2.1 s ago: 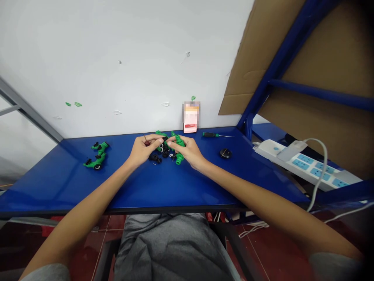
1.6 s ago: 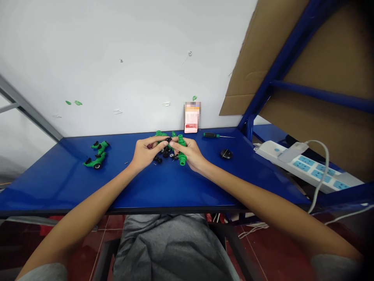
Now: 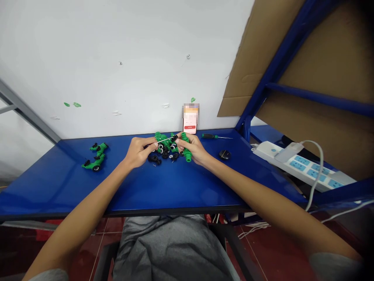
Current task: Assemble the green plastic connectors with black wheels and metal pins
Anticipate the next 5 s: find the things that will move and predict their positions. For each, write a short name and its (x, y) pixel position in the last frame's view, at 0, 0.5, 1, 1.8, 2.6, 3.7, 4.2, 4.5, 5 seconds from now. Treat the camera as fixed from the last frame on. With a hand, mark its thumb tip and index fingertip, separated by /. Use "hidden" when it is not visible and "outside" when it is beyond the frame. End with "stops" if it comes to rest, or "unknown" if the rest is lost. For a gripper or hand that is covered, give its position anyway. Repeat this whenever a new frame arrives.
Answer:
green plastic toy scooter body: (186, 147) (186, 147) (186, 147) (185, 148) (181, 147) (178, 151) (179, 151) (175, 155) (189, 135)
small screwdriver with dark red handle: (158, 142) (157, 143) (157, 142) (157, 143) (152, 134) (153, 146) (156, 148) stops
small black plastic part: (174, 138) (174, 139) (174, 139) (173, 140) (170, 144) (164, 147) (166, 148) (162, 150) hidden
left hand: (159, 143)/(156, 152) (159, 143)/(156, 152) (158, 143)/(156, 152) (158, 145)/(153, 153) (156, 139)/(158, 141) (166, 149)/(165, 146) (167, 150)/(164, 149) (163, 151)/(160, 153) (162, 148)/(163, 148)
right hand: (175, 141)/(177, 140) (175, 141)/(177, 141) (174, 141)/(176, 141) (174, 143)/(176, 141) (169, 146)/(172, 147) (167, 151)/(166, 150) (169, 151)/(169, 152) (168, 155)/(165, 155) (186, 137)/(181, 130)

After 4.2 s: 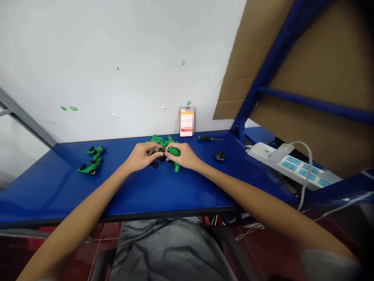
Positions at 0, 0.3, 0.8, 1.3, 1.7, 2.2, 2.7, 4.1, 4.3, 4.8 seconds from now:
green plastic toy scooter body: (175, 153) (171, 158) (184, 138) (196, 110) (197, 110) (196, 111) (197, 113) (180, 151) (179, 153) (172, 153)
small screwdriver with dark red handle: (152, 151) (152, 152) (152, 150) (155, 152) (156, 151) (156, 150) (155, 151) (163, 156) (163, 160) (161, 156)
left hand: (162, 153)/(160, 152) (159, 154)/(156, 155) (158, 150)/(159, 150) (160, 151)/(160, 155) (160, 150)/(157, 157) (160, 150)/(157, 157) (160, 149)/(155, 156) (171, 159)/(173, 153) (173, 162)/(174, 157) (169, 156)/(168, 152)
right hand: (165, 154)/(165, 155) (163, 158)/(161, 158) (182, 139)/(177, 133) (189, 108)/(193, 110) (190, 109)/(193, 110) (188, 113)/(193, 109) (188, 114)/(192, 109) (177, 145)/(173, 144) (175, 147)/(171, 147) (168, 145)/(165, 146)

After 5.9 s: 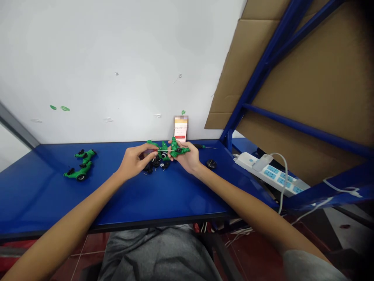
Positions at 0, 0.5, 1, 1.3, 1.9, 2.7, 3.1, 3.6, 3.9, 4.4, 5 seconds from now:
small screwdriver with dark red handle: (154, 151) (155, 156) (156, 156) (158, 159) (159, 159) (160, 159) (159, 157) (158, 157) (158, 160) (156, 160) (159, 162)
left hand: (156, 154)/(156, 151) (158, 158)/(160, 155) (158, 157)/(158, 157) (160, 159)/(160, 160) (160, 157)/(158, 164) (159, 155)/(156, 163) (160, 156)/(155, 157) (160, 159)/(155, 158) (161, 158)/(157, 168) (161, 160)/(154, 166) (163, 163)/(160, 165)
right hand: (180, 142)/(173, 144) (176, 146)/(170, 146) (176, 148)/(171, 145) (178, 148)/(174, 144) (180, 150)/(176, 141) (181, 148)/(177, 141) (179, 148)/(176, 142) (178, 148)/(174, 142) (177, 148)/(173, 143) (175, 148)/(172, 144) (172, 152)/(169, 145)

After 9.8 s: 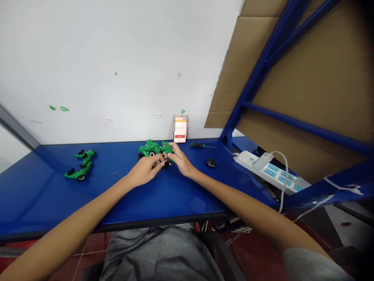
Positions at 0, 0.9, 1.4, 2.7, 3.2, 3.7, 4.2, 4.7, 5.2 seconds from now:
left hand: (163, 163)/(163, 167) (164, 165)/(163, 163) (164, 164)/(163, 162) (162, 162)/(164, 162) (161, 162)/(163, 163) (161, 162)/(161, 165) (156, 157)/(163, 159) (159, 156)/(162, 156) (159, 158)/(164, 157)
right hand: (167, 154)/(166, 148) (163, 150)/(163, 152) (165, 149)/(164, 151) (164, 161)/(162, 148) (164, 162)/(163, 149) (164, 162)/(165, 150) (170, 154)/(169, 146) stops

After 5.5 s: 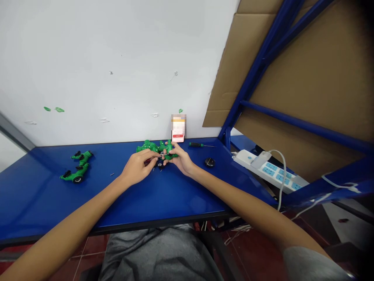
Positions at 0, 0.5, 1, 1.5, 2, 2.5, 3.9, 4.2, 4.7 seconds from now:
left hand: (157, 158)/(161, 158) (156, 159)/(159, 158) (157, 160)/(156, 164) stops

